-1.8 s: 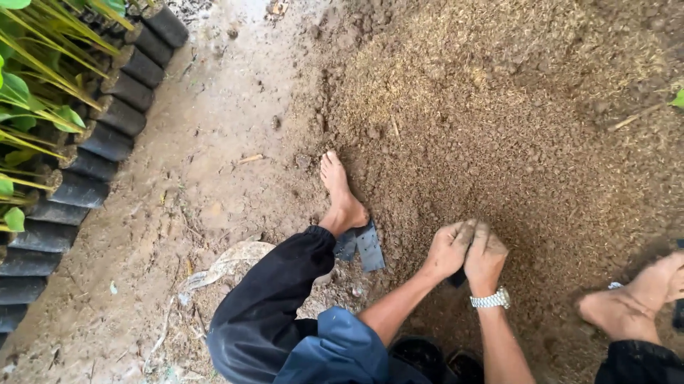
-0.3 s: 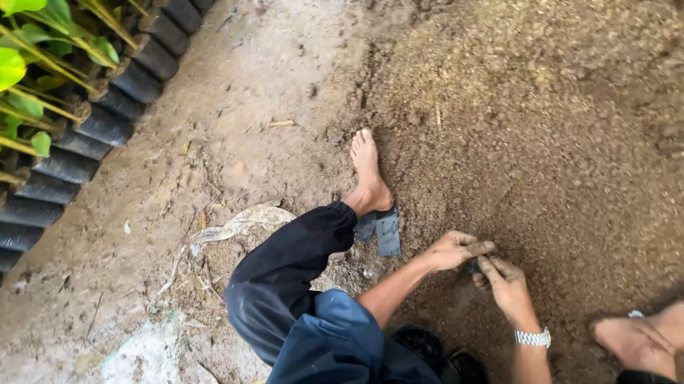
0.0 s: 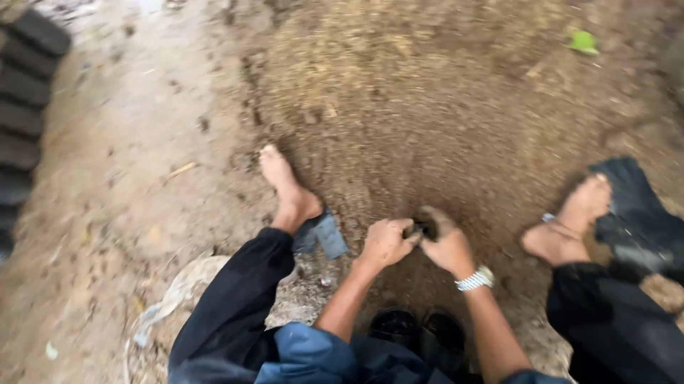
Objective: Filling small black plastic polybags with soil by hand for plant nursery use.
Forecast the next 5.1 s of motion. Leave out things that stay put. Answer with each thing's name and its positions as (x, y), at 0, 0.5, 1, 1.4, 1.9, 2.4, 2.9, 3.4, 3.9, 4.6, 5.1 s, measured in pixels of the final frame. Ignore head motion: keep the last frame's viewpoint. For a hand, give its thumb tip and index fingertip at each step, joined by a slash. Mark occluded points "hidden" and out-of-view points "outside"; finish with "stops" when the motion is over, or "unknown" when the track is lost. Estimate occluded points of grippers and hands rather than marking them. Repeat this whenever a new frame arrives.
small black plastic polybag: (419, 229) (430, 214) (361, 202) (391, 205) (417, 221) (431, 251) (436, 244) (441, 236) (401, 221) (434, 243) (431, 244)
left hand: (421, 236)/(404, 238) (411, 214)/(419, 203) (349, 194)/(348, 180) (372, 185)/(356, 170) (412, 204)/(408, 201) (432, 232)/(426, 232) (428, 232)/(434, 226) (424, 230)/(441, 213) (412, 219)/(417, 213) (432, 230)/(433, 225) (420, 239)/(430, 223)
right hand: (421, 237)/(426, 211) (434, 222)/(438, 207) (372, 254)/(380, 252) (434, 198)/(438, 209) (529, 220)/(492, 219) (502, 223)/(475, 217) (494, 222)/(475, 224) (441, 240)/(456, 226) (484, 236)/(437, 233) (492, 203)/(473, 210) (455, 222)/(458, 230)

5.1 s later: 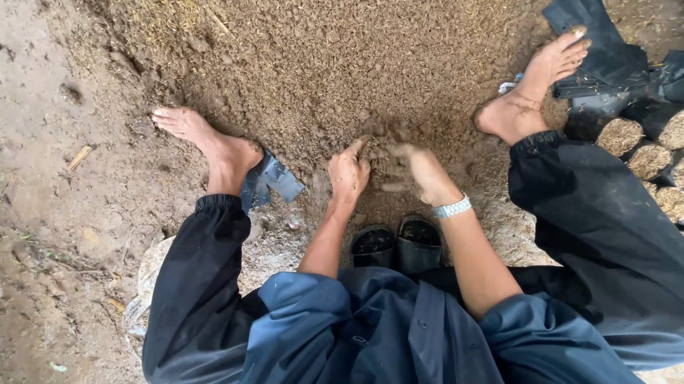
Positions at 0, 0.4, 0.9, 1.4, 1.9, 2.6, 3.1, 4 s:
small black plastic polybag: (378, 162) (360, 155) (379, 148) (388, 160) (381, 160) (380, 153) (373, 155) (378, 163)
left hand: (365, 160)/(371, 140) (351, 158)/(361, 138) (363, 146)/(375, 133) (372, 150)/(377, 143) (363, 161)/(371, 141) (364, 164)/(372, 146) (366, 155)/(356, 141) (376, 157)/(381, 148)
right hand: (388, 138)/(398, 141) (412, 145)/(377, 166) (432, 43)/(407, 55) (447, 113)/(420, 118) (402, 157)/(397, 146) (374, 149)/(379, 136) (383, 143)/(384, 133) (450, 53)/(421, 62)

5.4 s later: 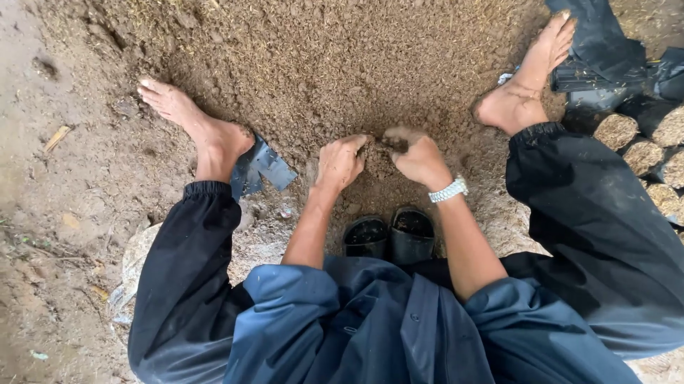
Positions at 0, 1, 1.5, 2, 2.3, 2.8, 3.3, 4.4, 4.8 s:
left hand: (361, 156)/(368, 143) (366, 159)/(360, 158) (373, 151)/(368, 145) (368, 154)/(365, 152) (374, 156)/(375, 149) (374, 160)/(368, 151) (378, 158)/(378, 153) (384, 153)/(381, 151) (379, 158)/(372, 151)
right hand: (393, 157)/(389, 135) (387, 149)/(386, 137) (395, 144)/(402, 142) (397, 148)/(403, 145) (392, 152)/(390, 141) (400, 143)/(404, 140) (392, 150)/(396, 138) (395, 151)/(398, 136) (403, 144)/(399, 134)

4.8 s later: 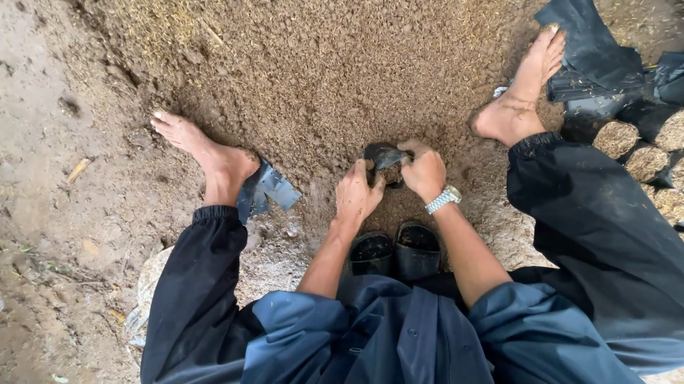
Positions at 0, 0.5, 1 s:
small black plastic polybag: (387, 165) (381, 164) (374, 181)
left hand: (378, 174)/(372, 168) (373, 173)/(372, 164) (392, 199)/(355, 161)
right hand: (402, 159)/(398, 150) (386, 158)/(389, 151) (390, 146)/(384, 134)

